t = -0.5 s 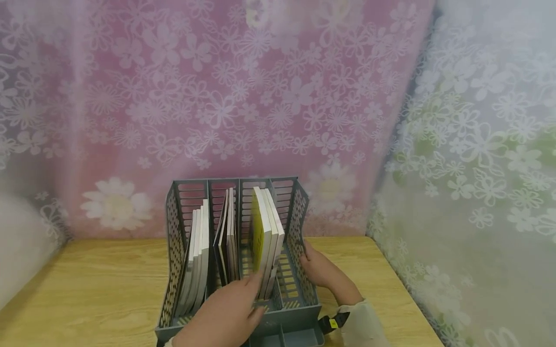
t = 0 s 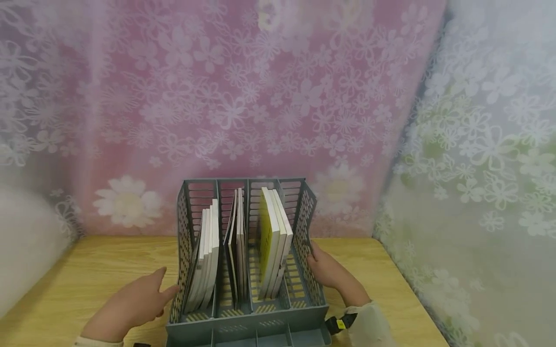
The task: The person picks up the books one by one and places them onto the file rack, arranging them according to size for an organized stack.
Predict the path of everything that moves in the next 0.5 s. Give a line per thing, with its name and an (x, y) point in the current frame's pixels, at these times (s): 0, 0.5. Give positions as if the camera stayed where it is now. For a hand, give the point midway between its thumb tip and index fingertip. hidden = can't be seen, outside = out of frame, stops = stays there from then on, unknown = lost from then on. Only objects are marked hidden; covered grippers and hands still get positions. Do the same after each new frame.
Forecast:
left hand: (180, 276) (189, 285)

